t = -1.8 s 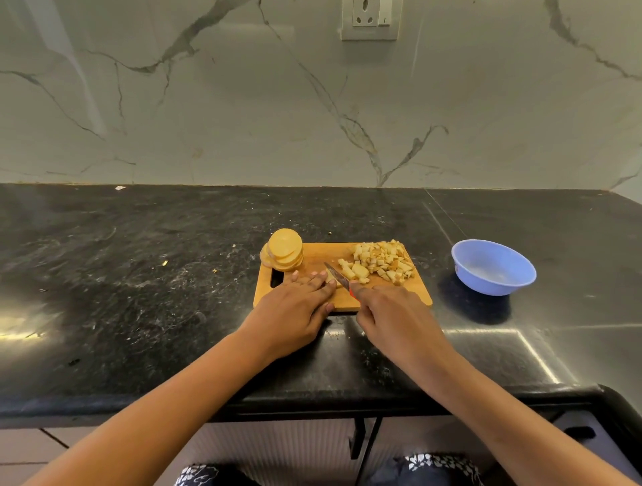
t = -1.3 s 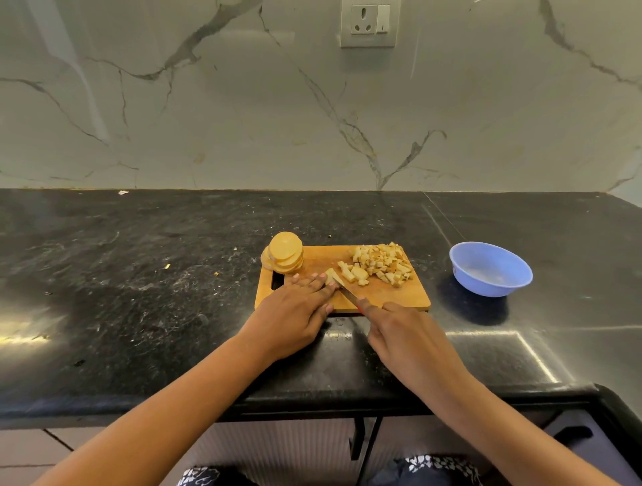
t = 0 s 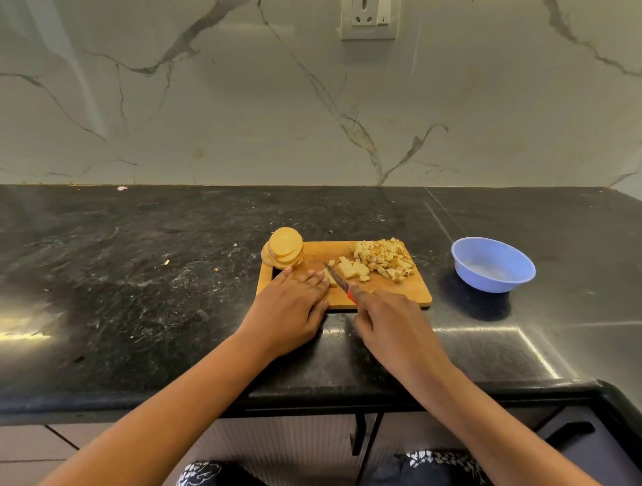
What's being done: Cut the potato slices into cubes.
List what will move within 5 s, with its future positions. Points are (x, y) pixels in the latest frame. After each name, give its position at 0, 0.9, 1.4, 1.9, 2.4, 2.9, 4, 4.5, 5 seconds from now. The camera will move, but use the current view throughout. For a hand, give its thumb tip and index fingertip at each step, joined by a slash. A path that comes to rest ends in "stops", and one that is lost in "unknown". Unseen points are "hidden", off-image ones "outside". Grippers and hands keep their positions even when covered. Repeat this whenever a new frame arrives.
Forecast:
red-handled knife: (345, 287) (362, 279) (350, 296) (379, 270) (416, 263) (428, 260) (391, 280) (414, 269) (435, 271)
left hand: (329, 300)/(332, 270) (336, 294)/(337, 267) (315, 281)/(319, 253) (333, 281)/(337, 255) (368, 254)/(373, 217) (371, 250)/(376, 225) (344, 268)/(343, 248) (360, 263)/(362, 229) (376, 260)/(386, 237)
right hand: (352, 299)/(344, 265) (373, 299)/(362, 259) (374, 337)/(363, 301) (404, 311)/(388, 274) (443, 287)/(422, 264) (453, 285)/(437, 257) (412, 305)/(395, 277) (442, 300)/(420, 267) (472, 309)/(445, 275)

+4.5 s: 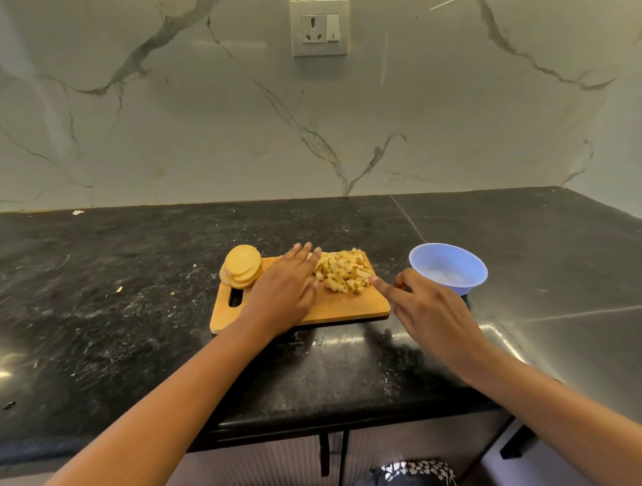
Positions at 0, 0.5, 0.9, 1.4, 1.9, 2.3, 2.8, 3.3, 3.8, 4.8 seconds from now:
red-handled knife: (370, 280) (391, 280) (365, 305) (326, 292) (318, 281) (318, 281) (331, 273) (331, 275) (331, 278) (317, 283)
small bunch of potato slices: (242, 261) (242, 261) (242, 261) (242, 261) (241, 261) (239, 260) (276, 279) (277, 298) (294, 290) (296, 288)
left hand: (318, 277)/(319, 242) (335, 273)/(345, 249) (299, 273)/(304, 248) (234, 270)/(223, 231) (242, 272)/(242, 233) (242, 271)/(244, 232) (276, 271)/(276, 249) (279, 311)/(286, 276) (301, 297)/(296, 287) (294, 294)/(298, 281)
right hand: (400, 309)/(375, 278) (429, 315)/(400, 284) (395, 330)/(372, 297) (351, 308)/(332, 286) (341, 296)/(325, 274) (340, 297)/(325, 277) (349, 289)/(338, 264) (349, 292)/(339, 267) (347, 288)/(336, 263) (330, 283)/(312, 267)

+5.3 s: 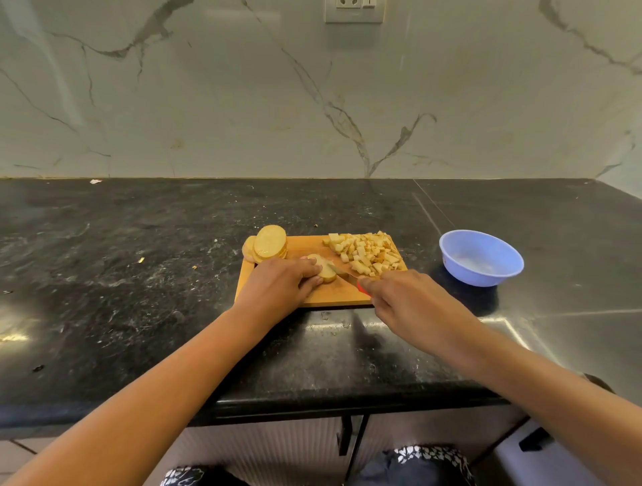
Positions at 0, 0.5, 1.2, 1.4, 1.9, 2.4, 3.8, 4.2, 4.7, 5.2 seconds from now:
red-handled knife: (356, 283) (374, 271) (333, 264) (346, 278) (377, 278) (337, 268) (334, 275) (324, 274) (324, 277) (330, 283)
left hand: (321, 274)/(322, 260) (318, 276)/(320, 257) (319, 276)/(313, 274) (322, 274)/(312, 275) (317, 278)/(317, 260) (316, 276)/(312, 271) (313, 277)/(315, 261) (314, 281)/(315, 265) (319, 281)/(320, 263) (321, 282)/(327, 260)
right hand: (368, 287)/(345, 267) (393, 271)/(366, 252) (349, 264)/(330, 260) (364, 283)/(343, 275) (397, 281)/(368, 260) (355, 268)/(331, 259) (348, 276)/(327, 257) (333, 277)/(318, 266) (331, 292)/(321, 257) (340, 301)/(328, 265)

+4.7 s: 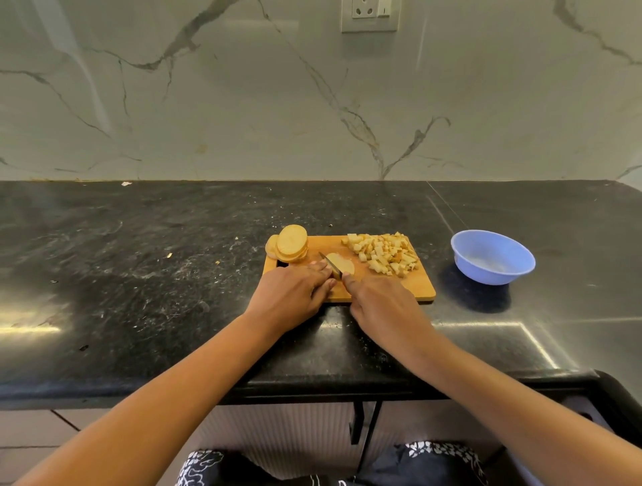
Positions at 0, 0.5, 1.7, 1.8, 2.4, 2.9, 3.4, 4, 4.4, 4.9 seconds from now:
red-handled knife: (339, 273) (345, 277) (405, 262) (408, 262) (407, 265) (407, 266) (403, 268) stops
small bunch of potato slices: (338, 266) (342, 268) (341, 268) (345, 268) (352, 271) (351, 269) (347, 275) (345, 274) (344, 273) (341, 280)
left hand: (333, 276)/(335, 259) (336, 277)/(341, 256) (336, 273)/(355, 266) (338, 271)/(355, 266) (347, 274)/(360, 265) (342, 273)/(361, 259) (340, 282)/(352, 272) (343, 283)/(360, 268) (341, 283)/(355, 267) (348, 288)/(349, 268)
right hand: (345, 286)/(336, 254) (353, 295)/(342, 261) (420, 277)/(409, 252) (420, 279)/(412, 253) (419, 283)/(415, 258) (418, 282)/(416, 258) (414, 284)/(411, 260) stops

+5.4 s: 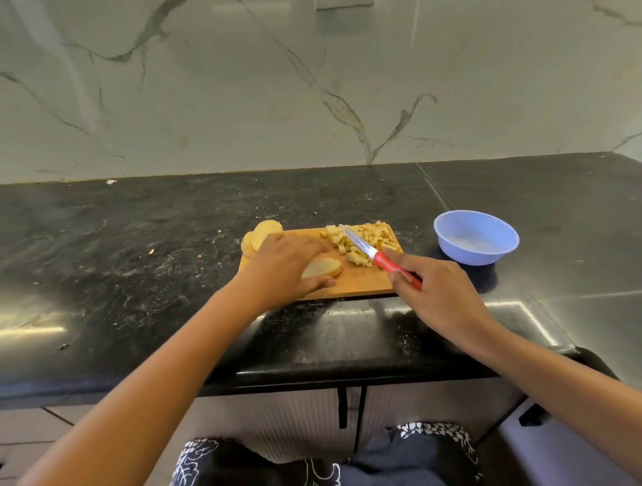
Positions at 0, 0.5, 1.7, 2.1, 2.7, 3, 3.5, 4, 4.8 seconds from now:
red-handled knife: (374, 255) (359, 274) (354, 267) (346, 277) (335, 267) (340, 267) (341, 266) (340, 262) (339, 270)
left hand: (335, 275)/(331, 242) (333, 297)/(333, 258) (324, 296)/(325, 258) (321, 299)/(324, 263) (322, 300)/(326, 262) (326, 281)/(324, 247) (330, 266)/(329, 252) (323, 269)/(320, 255) (311, 262)/(309, 252)
right hand: (390, 268)/(380, 241) (372, 277)/(352, 253) (365, 273)/(347, 241) (356, 279)/(336, 255) (351, 288)/(332, 247) (349, 277)/(332, 248) (347, 281)/(334, 249) (351, 271)/(334, 240) (346, 280)/(329, 251)

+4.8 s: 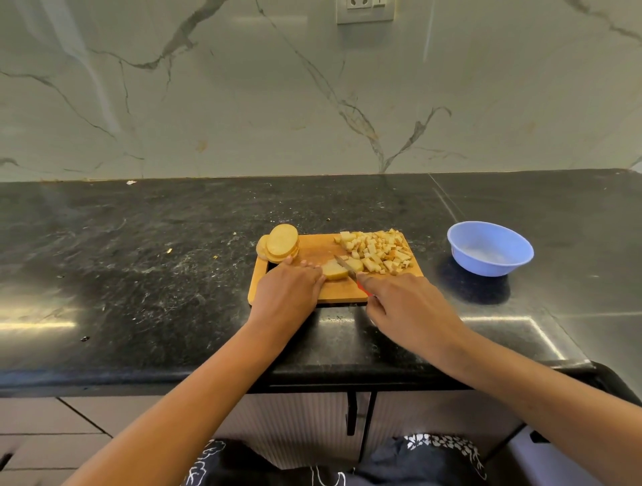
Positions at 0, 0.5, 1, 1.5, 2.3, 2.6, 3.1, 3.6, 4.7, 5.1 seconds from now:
red-handled knife: (354, 275) (358, 269) (341, 269) (348, 267) (334, 274) (343, 284) (347, 279) (334, 281) (366, 262) (388, 267)
left hand: (326, 266)/(323, 257) (328, 268)/(326, 252) (328, 269)/(330, 258) (329, 270)/(328, 262) (324, 277)/(311, 292) (328, 272)/(317, 285) (318, 284)/(320, 260) (320, 285)/(323, 259) (324, 295)/(325, 257) (362, 265)/(365, 238)
right hand: (361, 285)/(344, 256) (372, 272)/(350, 245) (346, 286)/(335, 254) (360, 287)/(345, 249) (342, 293)/(330, 256) (352, 302)/(337, 261) (358, 282)/(336, 251) (343, 291)/(329, 255) (387, 298)/(371, 259) (443, 309)/(402, 275)

